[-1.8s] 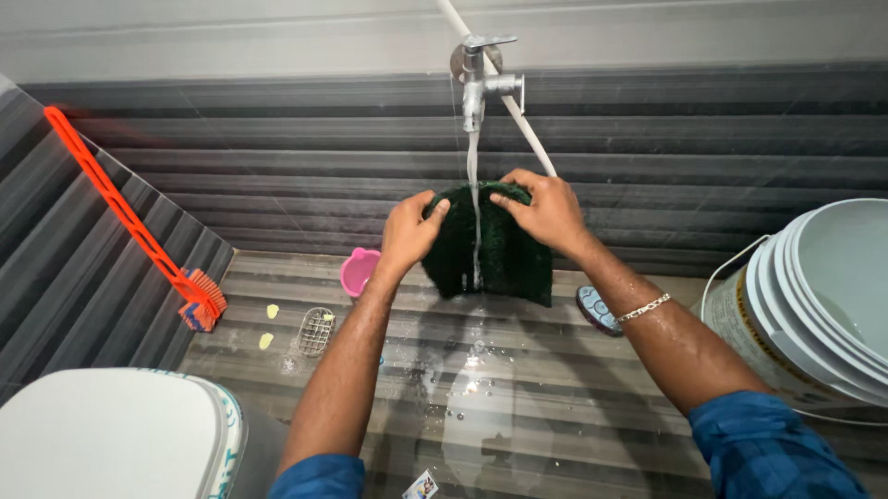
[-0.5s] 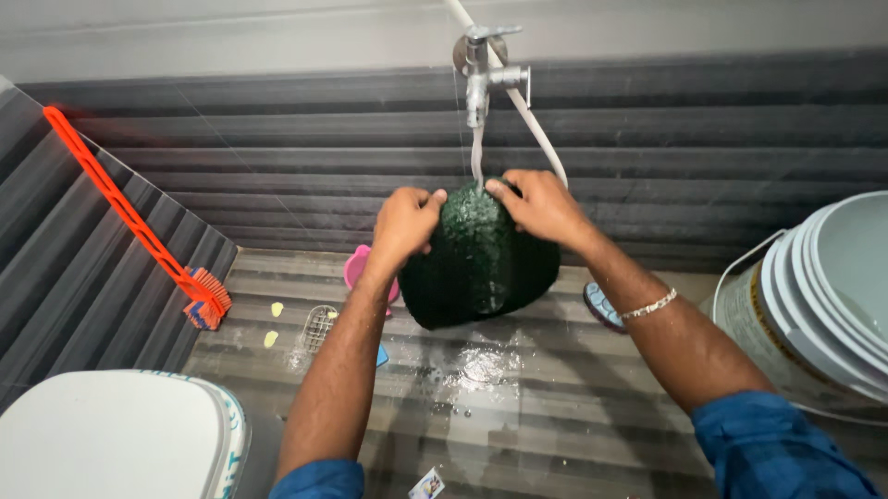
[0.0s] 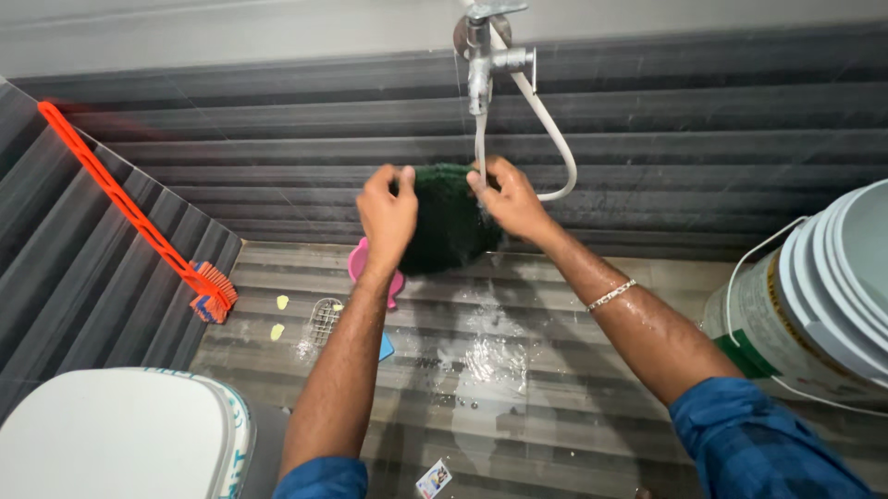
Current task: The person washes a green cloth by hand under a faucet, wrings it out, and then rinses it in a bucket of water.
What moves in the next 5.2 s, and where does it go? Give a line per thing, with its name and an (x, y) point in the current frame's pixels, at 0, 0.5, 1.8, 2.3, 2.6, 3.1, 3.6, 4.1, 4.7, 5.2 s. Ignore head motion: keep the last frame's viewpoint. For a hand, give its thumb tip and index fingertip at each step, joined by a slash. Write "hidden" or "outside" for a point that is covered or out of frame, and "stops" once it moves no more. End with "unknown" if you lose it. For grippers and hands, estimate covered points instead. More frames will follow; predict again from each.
dark green cloth: (447, 222) (453, 250) (496, 272) (466, 281) (479, 278) (478, 272) (490, 268) (453, 275) (510, 265) (456, 276)
left hand: (409, 170)/(402, 185) (439, 204)/(433, 227) (471, 213)/(465, 219) (468, 212)/(464, 218) (475, 230)/(464, 222) (458, 214)/(457, 231) (477, 228)/(463, 218) (459, 214)/(468, 239) (464, 236)/(463, 210) (463, 225)/(457, 224)
right hand: (470, 178)/(471, 173) (475, 202)/(484, 197) (466, 236)/(468, 214) (469, 269)/(480, 220) (466, 251)/(498, 244) (464, 264)/(465, 208) (473, 244)/(485, 234) (462, 268)/(475, 232) (473, 246)/(486, 230) (474, 266)/(481, 213)

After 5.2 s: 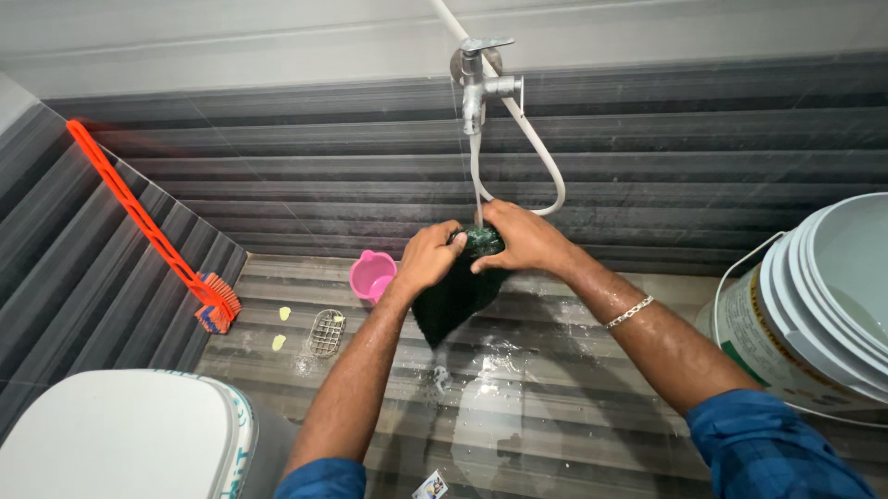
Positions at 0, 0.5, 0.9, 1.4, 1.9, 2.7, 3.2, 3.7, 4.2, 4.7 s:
dark green cloth: (458, 284) (470, 285) (489, 278) (457, 281) (517, 275) (460, 277) (516, 279) (459, 261) (501, 286) (455, 278)
left hand: (464, 236)/(459, 234) (461, 229)/(466, 247) (472, 247)/(468, 221) (462, 223)/(459, 245) (475, 255)/(462, 222) (462, 242)/(454, 254) (479, 254)/(460, 233) (454, 226)/(456, 249) (474, 268)/(464, 224) (467, 254)/(470, 253)
right hand: (474, 274)/(481, 224) (460, 274)/(471, 238) (471, 255)/(484, 244) (474, 276)/(470, 223) (477, 256)/(497, 235) (477, 248)/(485, 235) (486, 219)/(486, 252) (476, 271)/(475, 216) (490, 271)/(489, 266) (486, 275)/(465, 221)

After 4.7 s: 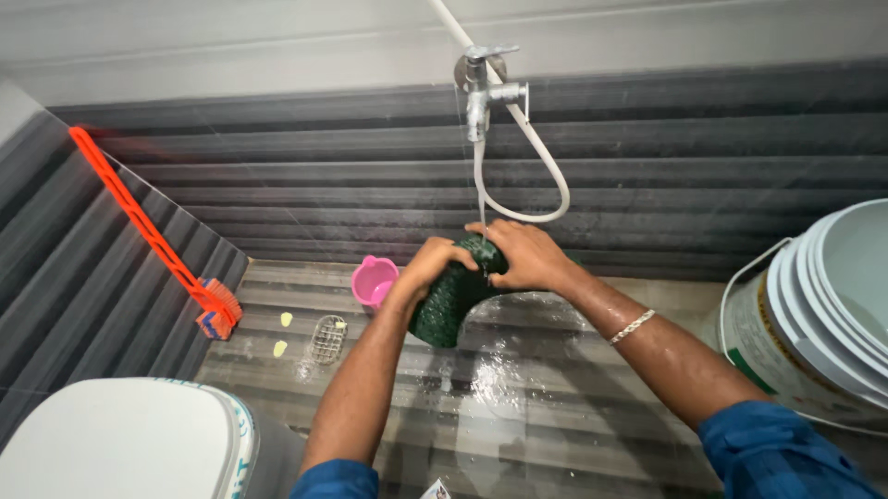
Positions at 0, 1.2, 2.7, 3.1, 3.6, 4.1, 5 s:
dark green cloth: (461, 284) (480, 266) (478, 265) (480, 263) (476, 260) (487, 239) (475, 256)
left hand: (473, 261)/(476, 260) (483, 261)/(473, 266) (477, 301)/(460, 253) (462, 261)/(463, 245) (459, 253)/(463, 241) (452, 231)/(460, 158) (498, 229)/(486, 228)
right hand: (492, 281)/(471, 227) (504, 280)/(481, 232) (490, 278)/(484, 251) (494, 286)/(485, 251) (484, 283)/(482, 242) (476, 260)/(482, 217) (465, 258)/(472, 241)

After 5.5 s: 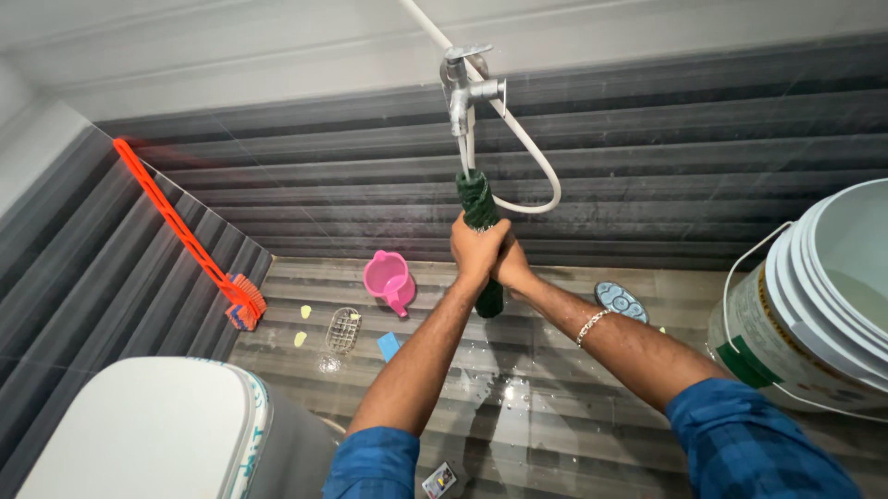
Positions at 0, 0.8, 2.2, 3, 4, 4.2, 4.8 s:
dark green cloth: (481, 243) (478, 226) (479, 231) (479, 229) (477, 231) (478, 232) (478, 220)
left hand: (505, 221)/(489, 219) (500, 203)/(485, 198) (503, 207)/(489, 203) (501, 207)/(486, 200) (504, 204)/(487, 198) (507, 201)/(488, 198) (505, 182)/(489, 185)
right hand: (472, 250)/(479, 236) (467, 232)/(476, 222) (469, 234)/(477, 225) (470, 233)/(478, 224) (472, 233)/(471, 227) (471, 231)/(474, 224) (469, 236)/(474, 214)

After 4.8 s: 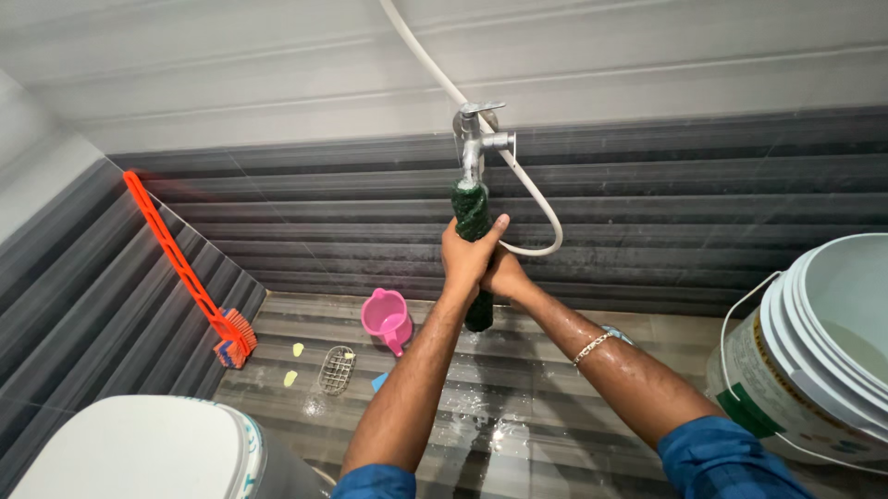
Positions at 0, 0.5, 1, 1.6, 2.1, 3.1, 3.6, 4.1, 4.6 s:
dark green cloth: (476, 255) (474, 268) (457, 263) (482, 266) (502, 244) (484, 262) (483, 266) (483, 271) (487, 274)
left hand: (505, 220)/(488, 222) (494, 225)/(484, 229) (447, 211)/(446, 223) (401, 226)/(456, 233) (421, 233)/(468, 220) (505, 249)/(485, 227) (501, 246)/(490, 238) stops
right hand: (466, 270)/(471, 249) (470, 291)/(472, 252) (480, 253)/(495, 265) (489, 262)/(451, 265) (481, 245)/(485, 220) (466, 300)/(472, 278) (468, 304)/(474, 284) (473, 310)/(475, 296) (472, 311)/(476, 291)

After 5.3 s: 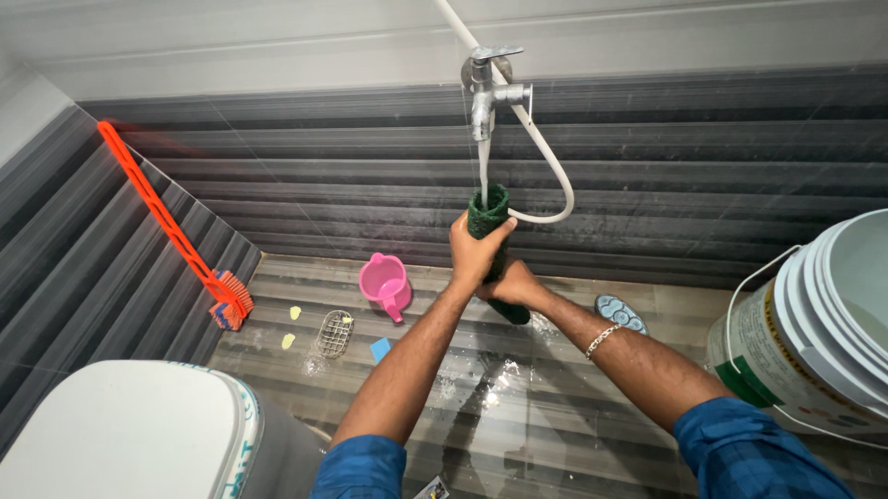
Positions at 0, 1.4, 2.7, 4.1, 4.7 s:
dark green cloth: (495, 254) (487, 255) (482, 251) (474, 240) (497, 258)
left hand: (512, 222)/(503, 213) (499, 195)/(466, 192) (485, 187)/(466, 180) (498, 215)/(464, 205) (509, 208)/(502, 211)
right hand: (478, 294)/(481, 272) (467, 287)/(483, 253) (457, 262)/(462, 249) (464, 256)/(491, 212) (485, 278)/(482, 258)

